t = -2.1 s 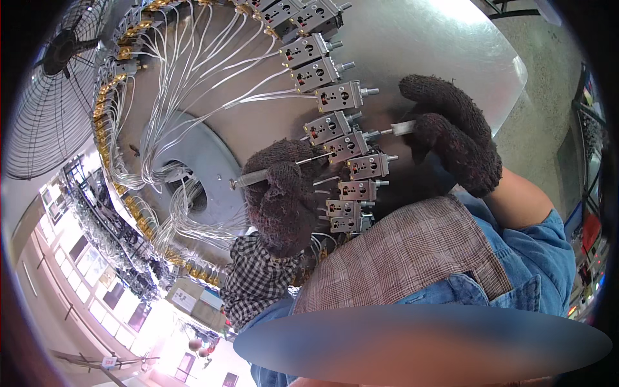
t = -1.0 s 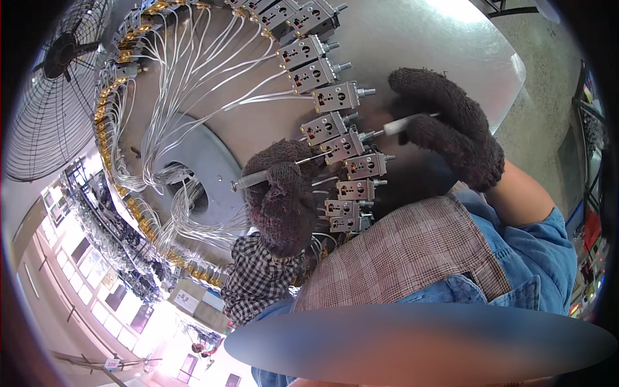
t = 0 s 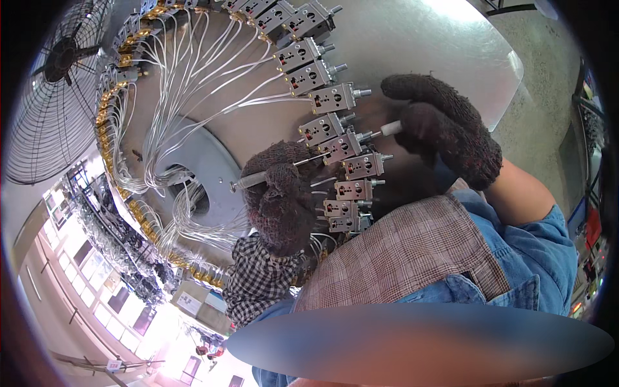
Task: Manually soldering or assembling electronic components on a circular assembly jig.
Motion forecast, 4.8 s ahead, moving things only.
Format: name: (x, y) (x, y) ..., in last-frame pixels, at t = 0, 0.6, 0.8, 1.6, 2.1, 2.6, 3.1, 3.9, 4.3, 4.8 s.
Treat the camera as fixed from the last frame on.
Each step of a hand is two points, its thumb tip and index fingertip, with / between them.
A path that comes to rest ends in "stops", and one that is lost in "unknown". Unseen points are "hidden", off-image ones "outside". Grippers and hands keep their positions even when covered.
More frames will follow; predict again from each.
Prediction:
grey-handled screwdriver with metal cap: (262, 176) (262, 177) (263, 178) (263, 186) (278, 189) (277, 185) stops
white-handled screwdriver: (392, 129) (393, 126) (390, 127) (402, 129) (409, 156) stops
left hand: (274, 183)/(276, 152) (276, 180)/(282, 154) (273, 183)/(283, 156) (277, 188)/(281, 157) (291, 189)/(308, 164) (279, 193)/(298, 163) (282, 195)/(298, 167) (293, 196)/(299, 160) (297, 187)/(301, 159) (295, 191)/(299, 163)
right hand: (409, 118)/(391, 86) (415, 118)/(393, 88) (409, 114)/(390, 93) (426, 120)/(408, 89) (432, 155)/(418, 114) (430, 161)/(415, 129) (426, 159)/(418, 113) (419, 160)/(409, 122) (424, 149)/(410, 116) (426, 154)/(413, 111)

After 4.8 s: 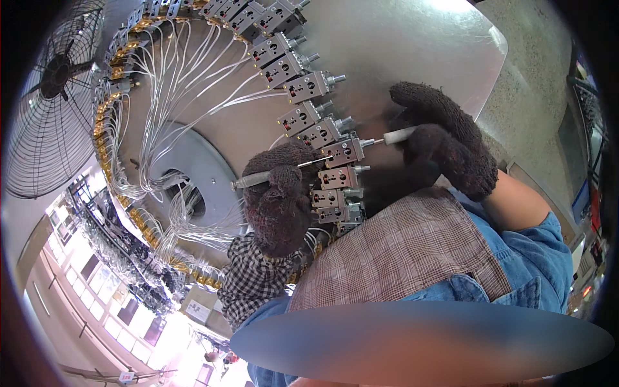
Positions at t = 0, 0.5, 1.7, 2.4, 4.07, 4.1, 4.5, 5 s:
grey-handled screwdriver with metal cap: (264, 176) (266, 175) (263, 191) (262, 193) (264, 189) (264, 189) (268, 186) (260, 198)
white-handled screwdriver: (398, 135) (395, 136) (397, 162) (391, 167) (392, 165) (392, 165) (394, 163) (399, 164)
circular jig with wired metal components: (190, 181) (190, 181) (193, 186) (196, 198) stops
left hand: (283, 182)/(286, 155) (278, 181)/(289, 153) (295, 191)/(289, 175) (283, 185)/(296, 172) (281, 185)/(296, 170) (282, 184)/(297, 169) (290, 184)/(296, 168) (287, 201)/(291, 182)
right hand: (415, 135)/(399, 94) (415, 129)/(398, 99) (418, 161)/(410, 120) (407, 170)/(403, 133) (414, 165)/(409, 120) (413, 167)/(407, 122) (405, 166)/(401, 138) (418, 167)/(412, 129)

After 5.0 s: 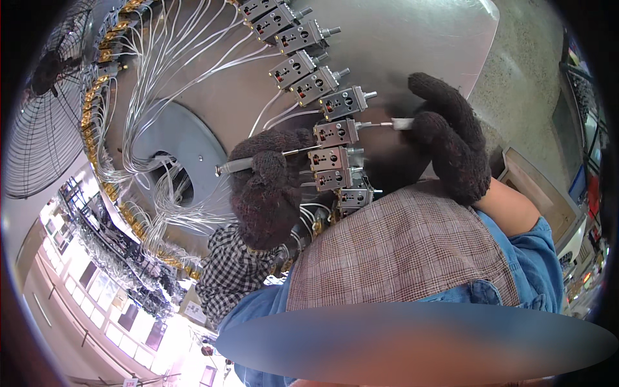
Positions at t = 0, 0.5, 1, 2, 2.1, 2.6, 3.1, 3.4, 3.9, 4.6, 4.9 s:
grey-handled screwdriver with metal cap: (249, 163) (250, 173) (252, 163) (255, 166) (254, 166) (258, 164) (254, 165) (253, 164) (254, 154) (199, 32) outside
white-handled screwdriver: (402, 124) (387, 150) (389, 154) (391, 148) (390, 149) (392, 150) (391, 149) (393, 152) (397, 141) outside outside
circular jig with wired metal components: (176, 164) (181, 171) (181, 172) (181, 172) (181, 172) (181, 172) (181, 172) (181, 172) (181, 172) (150, 104) (142, 77)
left hand: (279, 166)/(284, 144) (265, 170)/(273, 154) (287, 165)/(282, 151) (284, 164)/(285, 144) (278, 164)/(283, 144) (294, 165)/(288, 145) (278, 164)/(283, 145) (284, 163)/(280, 143) (269, 152)/(279, 133) (213, 18)/(223, 10) outside
right hand: (424, 125)/(413, 87) (409, 152)/(405, 111) (410, 160)/(404, 122) (412, 138)/(402, 108) (414, 143)/(406, 105) (407, 157)/(401, 121) (413, 145)/(406, 108) (414, 154)/(408, 112) (421, 136)/(399, 100) outside outside

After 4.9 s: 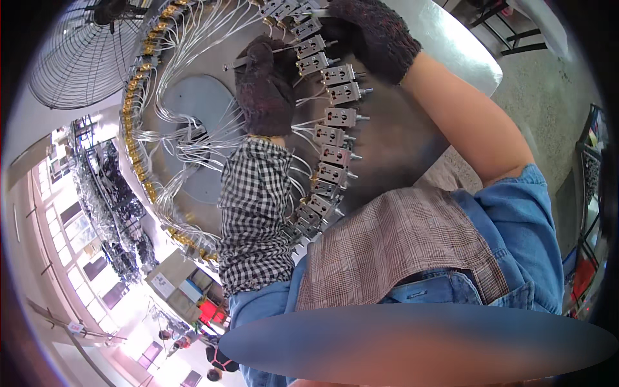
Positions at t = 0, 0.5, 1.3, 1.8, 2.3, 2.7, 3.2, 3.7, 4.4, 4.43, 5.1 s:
grey-handled screwdriver with metal cap: (246, 60) (265, 99) (225, 92) (220, 92) (218, 95) (217, 96) (213, 99) (216, 99) (219, 100) (219, 100) (243, 101)
white-handled screwdriver: (321, 13) (398, 65) (340, 66) (338, 63) (332, 65) (327, 64) (327, 68) (331, 65) (334, 65) (334, 65) (371, 88)
circular jig with wired metal components: (200, 126) (203, 136) (187, 144) (178, 158) stops
left hand: (267, 53)/(267, 42) (283, 83)/(293, 76) (235, 81)/(249, 75) (231, 82)/(242, 75) unknown
right hand: (340, 3)/outside (419, 61)/(406, 39) (353, 53)/(344, 40) (350, 44)/(343, 45) (345, 52)/(337, 47) (338, 48)/(331, 43) (337, 50)/(328, 53) (345, 47)/(334, 49) (346, 40)/(337, 45) (346, 41)/(338, 45) (392, 72)/(380, 64)

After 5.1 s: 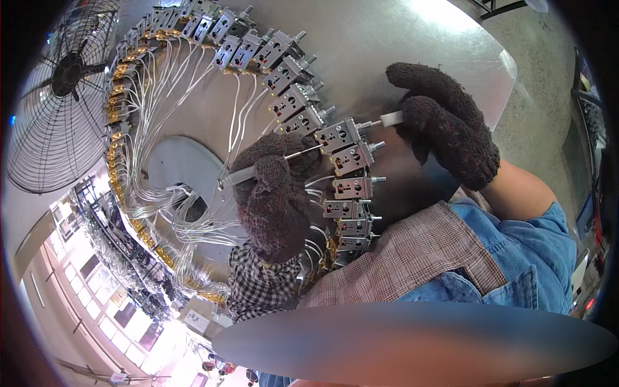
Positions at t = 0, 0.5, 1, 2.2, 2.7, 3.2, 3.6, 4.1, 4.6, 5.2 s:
grey-handled screwdriver with metal cap: (251, 172) (250, 168) (254, 164) (261, 166) (268, 171) (271, 179) (292, 188) stops
white-handled screwdriver: (392, 119) (388, 117) (390, 116) (400, 115) (405, 118) (413, 116) (426, 142) (425, 142) (431, 148) (430, 147)
left hand: (262, 167)/(276, 140) (266, 162)/(268, 135) (272, 158)/(277, 136) (280, 159)/(279, 136) (287, 165)/(286, 138) (294, 177)/(296, 150) (315, 188)/(318, 162) (318, 191)/(320, 165) (312, 181)/(323, 163) (309, 189)/(324, 164)
right hand: (416, 102)/(395, 80) (411, 112)/(392, 81) (405, 116)/(387, 83) (424, 97)/(398, 79) (422, 87)/(400, 89) (436, 102)/(412, 76) (448, 126)/(427, 93) (445, 127)/(422, 97) (455, 139)/(431, 107) (452, 128)/(429, 106)

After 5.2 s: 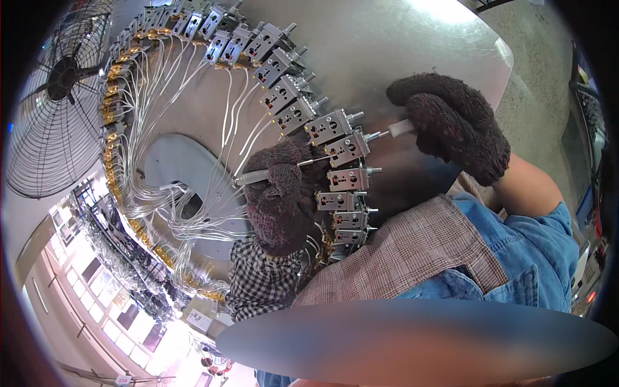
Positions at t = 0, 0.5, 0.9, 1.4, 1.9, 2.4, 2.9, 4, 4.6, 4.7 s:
grey-handled screwdriver with metal cap: (265, 174) (268, 173) (268, 175) (274, 179) (275, 180) (276, 181) (275, 184) (286, 207) (282, 197) (281, 196)
white-handled screwdriver: (400, 128) (404, 124) (404, 127) (407, 130) (412, 135) (418, 134) (412, 134) (446, 153) (424, 179) (425, 180)
circular jig with wired metal components: (191, 193) (191, 193) (191, 193) (191, 193) (191, 193) (191, 193) (191, 193) (203, 192) (200, 196) (200, 196)
left hand: (279, 174)/(295, 150) (278, 168)/(303, 151) (289, 173)/(302, 149) (293, 183)/(298, 157) (298, 175)/(309, 155) (299, 178)/(305, 151) (296, 188)/(302, 158) (305, 201)/(310, 178) (293, 195)/(311, 166) (294, 194)/(310, 165)
right hand: (421, 106)/(399, 88) (423, 113)/(402, 82) (420, 102)/(400, 93) (426, 118)/(402, 96) (439, 121)/(412, 93) (442, 119)/(415, 95) (434, 111)/(412, 94) (470, 150)/(455, 106) (448, 181)/(441, 138) (449, 181)/(441, 138)

